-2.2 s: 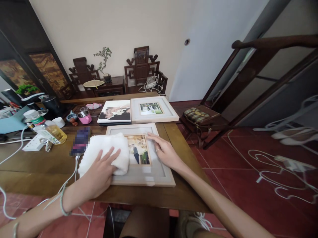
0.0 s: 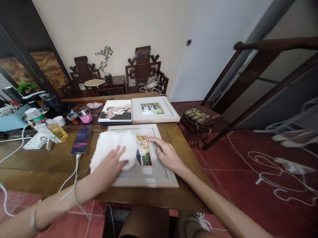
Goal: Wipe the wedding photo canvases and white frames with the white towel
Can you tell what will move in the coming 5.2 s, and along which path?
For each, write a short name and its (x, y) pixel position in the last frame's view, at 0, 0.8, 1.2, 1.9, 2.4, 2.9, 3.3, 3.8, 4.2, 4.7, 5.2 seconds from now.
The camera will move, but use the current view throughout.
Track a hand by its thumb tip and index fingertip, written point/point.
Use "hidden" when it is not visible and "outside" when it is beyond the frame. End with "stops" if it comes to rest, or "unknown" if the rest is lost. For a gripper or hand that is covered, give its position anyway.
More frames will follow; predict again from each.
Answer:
white towel: (115, 151) (115, 131) (113, 157) (116, 131) (115, 162) (115, 131) (118, 165) (117, 129) (115, 171) (120, 128) (130, 170)
left hand: (113, 170)/(125, 164) (112, 143)/(122, 140) (108, 180)/(121, 171) (123, 141)/(124, 138) (124, 183)/(129, 170) (126, 141)/(127, 137) (128, 187)/(132, 184) (125, 141)/(127, 139) (125, 196)/(128, 190) (130, 140)/(129, 138) (140, 194)/(145, 185)
right hand: (159, 150)/(147, 140) (159, 149)/(148, 139) (159, 151)/(148, 141) (160, 148)/(148, 141) (154, 145)/(147, 141) stops

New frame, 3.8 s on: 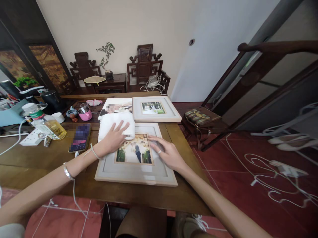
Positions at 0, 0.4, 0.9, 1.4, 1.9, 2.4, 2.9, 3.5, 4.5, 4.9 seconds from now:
white towel: (117, 127) (114, 170) (120, 126) (129, 169) (130, 132) (140, 161) (109, 159) (139, 128) (106, 163) (111, 129)
left hand: (125, 140)/(127, 137) (124, 196)/(127, 190) (130, 139)/(129, 137) (140, 194)/(144, 185) (139, 145)/(141, 143) (153, 191)/(154, 185) (109, 183)/(118, 186) (136, 137)/(147, 139) (105, 186)/(122, 177) (119, 140)/(122, 137)
right hand: (152, 144)/(147, 139) (152, 144)/(147, 140) (153, 144)/(147, 139) (153, 144)/(147, 139) (154, 143)/(148, 140) (155, 142)/(148, 139) (158, 147)/(148, 139) (160, 151)/(146, 139) stops

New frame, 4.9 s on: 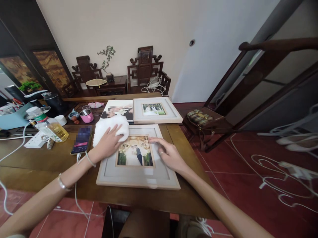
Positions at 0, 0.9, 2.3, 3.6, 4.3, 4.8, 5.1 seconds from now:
white towel: (111, 132) (112, 138) (119, 162) (136, 138) (109, 148) (108, 141) (112, 167)
left hand: (120, 142)/(123, 139) (120, 151)/(124, 148) (130, 184)/(134, 175) (147, 153)/(148, 149) (118, 166)/(120, 164) (119, 154)/(121, 154) (120, 190)/(127, 188)
right hand: (161, 151)/(149, 143) (160, 152)/(149, 142) (157, 148)/(147, 139) (157, 143)/(151, 135) (155, 149)/(146, 146) (160, 152)/(147, 146) (160, 153)/(146, 146)

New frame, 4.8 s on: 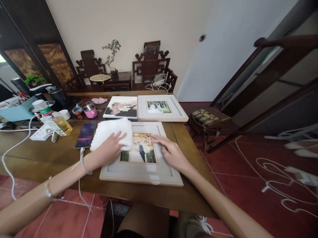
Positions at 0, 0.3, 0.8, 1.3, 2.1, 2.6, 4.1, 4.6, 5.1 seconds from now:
white towel: (112, 136) (115, 162) (121, 125) (124, 157) (127, 172) (129, 121) (142, 156) (106, 147) (132, 155)
left hand: (122, 150)/(124, 150) (123, 184)/(129, 183) (130, 138)/(132, 135) (131, 177)/(137, 175) (135, 201)/(141, 193) (140, 135)/(143, 130) (158, 176)/(155, 171) (115, 165)/(112, 170) (143, 175)/(148, 175)
right hand: (164, 150)/(151, 143) (164, 150)/(150, 143) (165, 149)/(151, 143) (164, 149)/(151, 142) (164, 149)/(151, 142) (164, 149)/(151, 142) (157, 141)/(150, 134) (155, 144)/(149, 137) (158, 145)/(151, 134)

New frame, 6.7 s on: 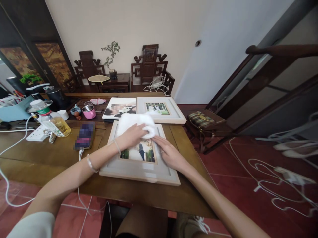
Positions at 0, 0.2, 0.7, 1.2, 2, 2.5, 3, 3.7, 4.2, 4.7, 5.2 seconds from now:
white towel: (135, 127) (150, 121) (121, 123) (112, 144) (114, 133) (117, 151) (117, 145) (120, 131) (132, 161) (131, 139) (134, 146)
left hand: (140, 135)/(147, 136) (155, 134)/(157, 134) (127, 134)/(130, 136) (118, 160)/(124, 157) (119, 147)/(126, 143) (126, 168)/(133, 162) (131, 160)/(131, 158) (133, 144)/(131, 142) (144, 182)/(146, 177) (142, 154)/(142, 153) (143, 162)/(148, 159)

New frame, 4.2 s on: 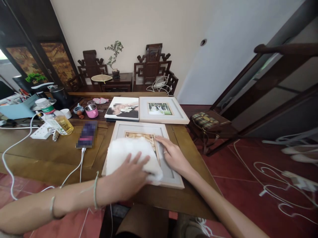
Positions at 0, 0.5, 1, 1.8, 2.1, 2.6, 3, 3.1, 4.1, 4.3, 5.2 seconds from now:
white towel: (133, 160) (132, 138) (136, 145) (143, 158) (136, 135) (139, 157) (136, 128) (143, 122) (134, 147) (129, 170) (116, 129)
left hand: (146, 181)/(147, 177) (143, 154)/(144, 153) (145, 162)/(149, 159) (157, 179)/(154, 175) (145, 150)/(150, 146) (143, 185)/(149, 181) (140, 139)/(148, 134) (145, 136)/(153, 132) (144, 169)/(146, 165) (140, 195)/(143, 190) (110, 143)/(120, 141)
right hand: (166, 151)/(153, 139) (166, 151)/(153, 139) (166, 151)/(153, 139) (160, 145)/(152, 137) (160, 144)/(153, 137) (159, 144)/(152, 138) (156, 148)/(150, 141) (156, 149)/(150, 141) (164, 153)/(150, 139) stops

